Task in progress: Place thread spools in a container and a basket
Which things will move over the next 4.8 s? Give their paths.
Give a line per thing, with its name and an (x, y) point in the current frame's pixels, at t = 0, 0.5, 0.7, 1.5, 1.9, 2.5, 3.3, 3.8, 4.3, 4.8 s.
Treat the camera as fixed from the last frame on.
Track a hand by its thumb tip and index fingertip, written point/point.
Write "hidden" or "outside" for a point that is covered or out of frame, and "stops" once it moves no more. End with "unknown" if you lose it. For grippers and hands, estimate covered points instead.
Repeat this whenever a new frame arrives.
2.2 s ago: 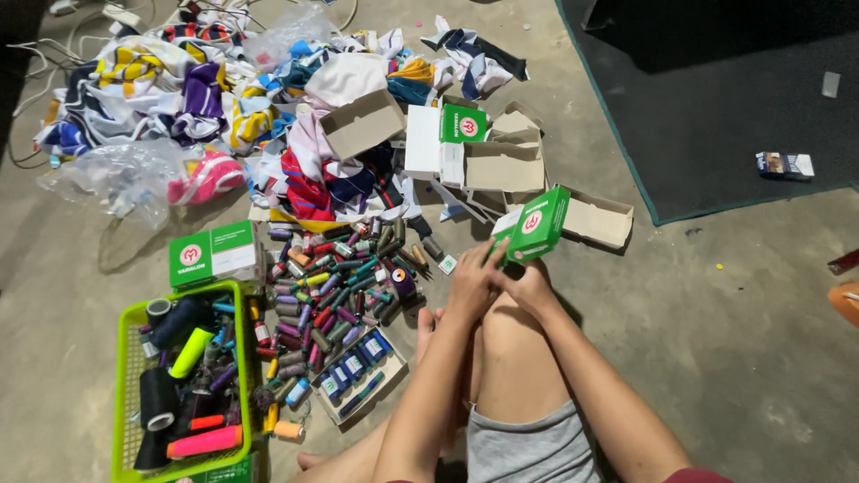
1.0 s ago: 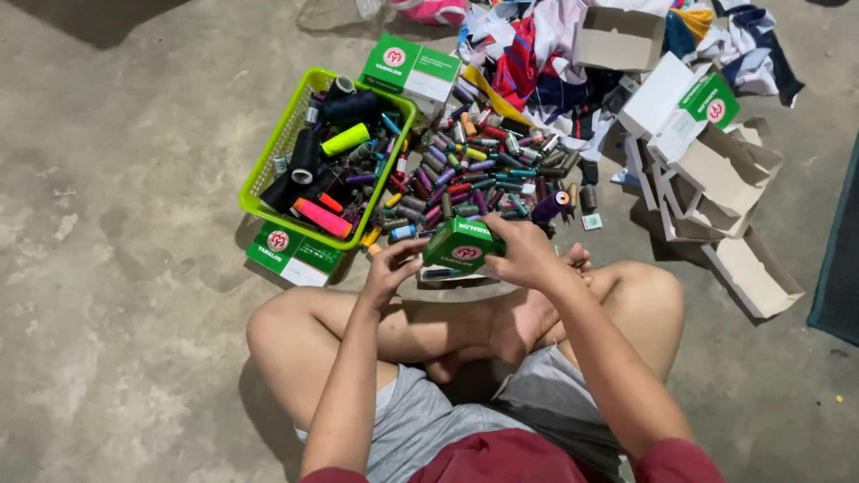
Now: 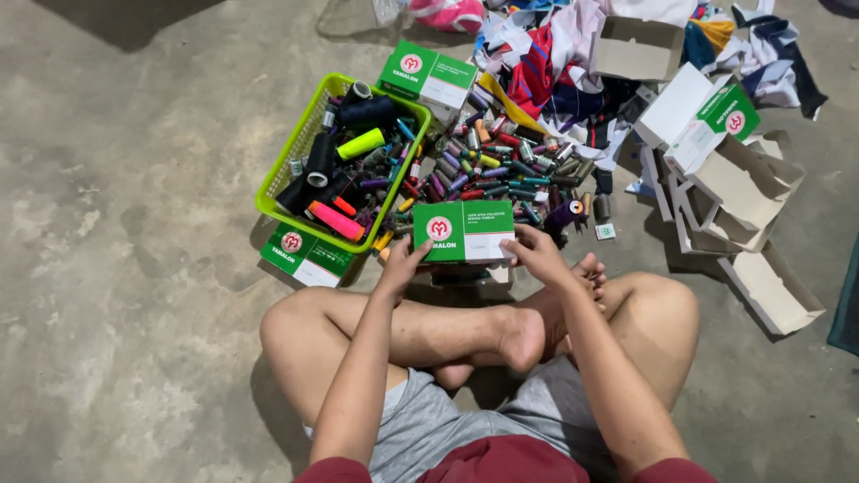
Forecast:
green and white box lid: (463, 232) (466, 249) (469, 258) (473, 272) (478, 256) (475, 250) (476, 266) (484, 255) (486, 267) (664, 154)
left hand: (434, 239)/(426, 228) (427, 254)/(425, 252) (424, 262)/(424, 257) (434, 282)/(425, 272) (440, 271)/(426, 260) (442, 258)/(430, 248) (443, 273)/(428, 271) (449, 254)/(437, 246) (439, 242)/(441, 251) (439, 266)/(437, 261)
right hand: (500, 239)/(504, 220) (502, 270)/(509, 254) (505, 286)/(514, 264) (503, 294)/(517, 268) (513, 267)/(525, 250) (509, 263)/(512, 255) (505, 273)/(513, 264) (521, 256)/(524, 245) (526, 273)/(521, 253) (647, 236)/(675, 211)

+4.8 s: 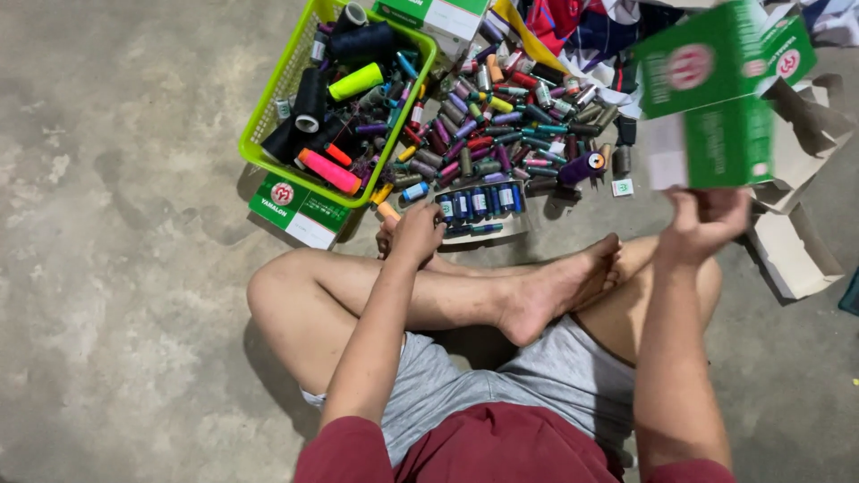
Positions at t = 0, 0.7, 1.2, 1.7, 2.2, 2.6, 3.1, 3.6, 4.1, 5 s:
green and white box lid: (705, 101) (731, 182) (703, 204) stops
left hand: (443, 224)/(441, 218) (434, 225)/(435, 210) (436, 219)/(431, 211) (432, 223)/(428, 212) (454, 217)/(455, 209) (443, 219)/(451, 205) (464, 216)/(465, 199) (620, 200)/(631, 168) (664, 261)/(687, 218) (453, 223)/(454, 202)
right hand: (677, 199)/(715, 171) (681, 197)/(683, 170) (497, 217)/(497, 214) (489, 224)/(486, 222) (497, 214)/(501, 207) (499, 215)/(511, 207) (492, 198)/(511, 191) (645, 209)/(594, 179) (722, 216)/(659, 168) (488, 229)/(487, 214)

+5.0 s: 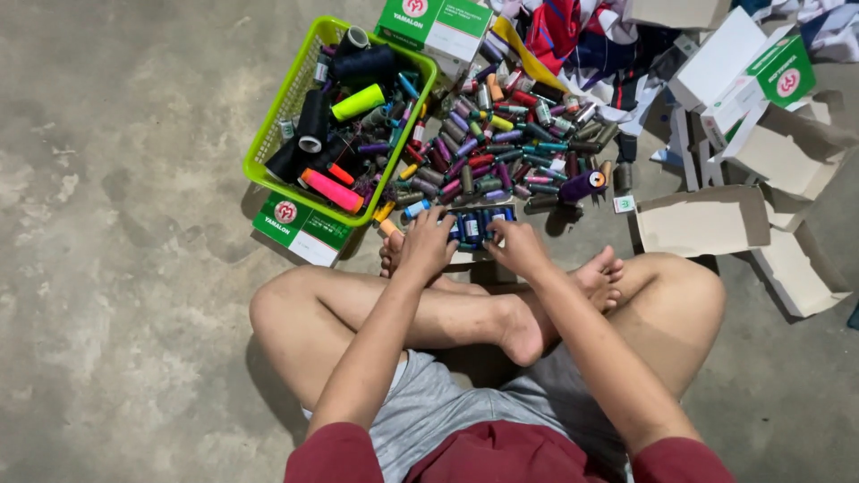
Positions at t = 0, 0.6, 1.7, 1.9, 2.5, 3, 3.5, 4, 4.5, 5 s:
thin teal thread spool: hidden (472, 246) (469, 233) (497, 195) hidden hidden hidden hidden hidden hidden
left hand: (454, 240)/(454, 219) (455, 237)/(450, 235) (466, 242)/(463, 228) (458, 232)/(447, 205) (452, 234)/(451, 235) (447, 232)/(444, 232) (444, 241)/(446, 239) (457, 243)/(450, 246) (442, 223)/(438, 228) (454, 235)/(442, 236)
right hand: (488, 245)/(488, 230) (481, 249)/(488, 246) (475, 232)/(472, 220) (507, 203)/(503, 196) (475, 249)/(473, 238) (486, 236)/(483, 231) (479, 252)/(475, 243) (483, 251)/(476, 242) (482, 247)/(475, 236) (490, 238)/(487, 230)

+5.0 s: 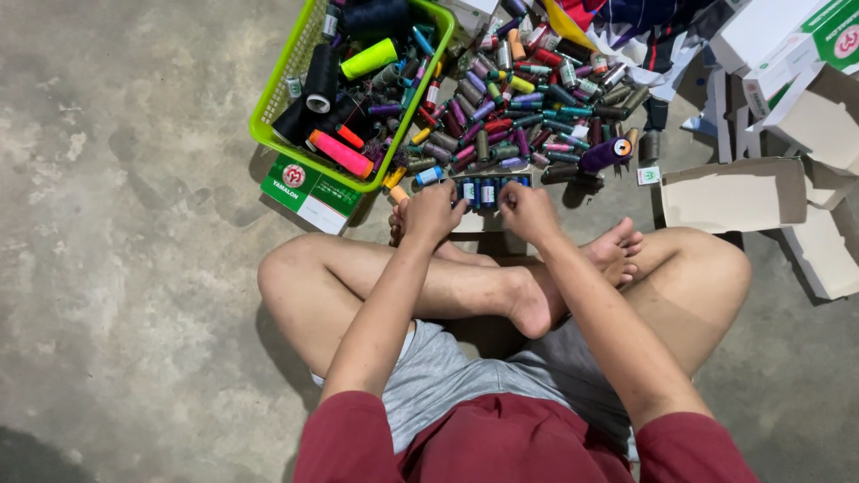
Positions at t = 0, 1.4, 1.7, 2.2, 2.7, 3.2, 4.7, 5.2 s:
light blue thread spool: (428, 176) (428, 176) (429, 175) (430, 173) (430, 172) (443, 168) (456, 218) (459, 216)
left hand: (462, 202)/(450, 203) (456, 192)/(447, 199) (441, 165)/(435, 168) (425, 136)/(429, 143) (432, 182)/(427, 166) (439, 178)/(428, 154) (457, 227)/(459, 211) (448, 223)/(448, 211)
right hand: (500, 206)/(497, 198) (525, 211)/(525, 208) (526, 186)/(525, 185) (534, 170)/(531, 168) (531, 167)/(529, 166) (512, 178)/(511, 172) (490, 224)/(487, 208) (491, 225)/(488, 209)

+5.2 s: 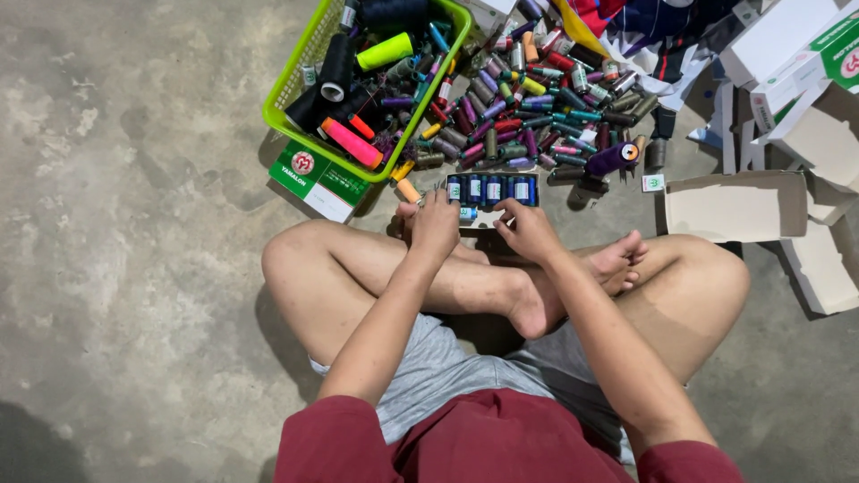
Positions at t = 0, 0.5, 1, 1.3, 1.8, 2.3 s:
left hand: (454, 219)/(455, 207) (461, 228)/(465, 213) (457, 226)/(462, 216) (461, 230)/(462, 218) (571, 208)/(572, 182) (660, 171)/(672, 124)
right hand: (497, 223)/(495, 208) (509, 243)/(508, 233) (515, 241)/(509, 226) (574, 245)/(575, 226) (675, 147)/(665, 132) (743, 155)/(673, 129)

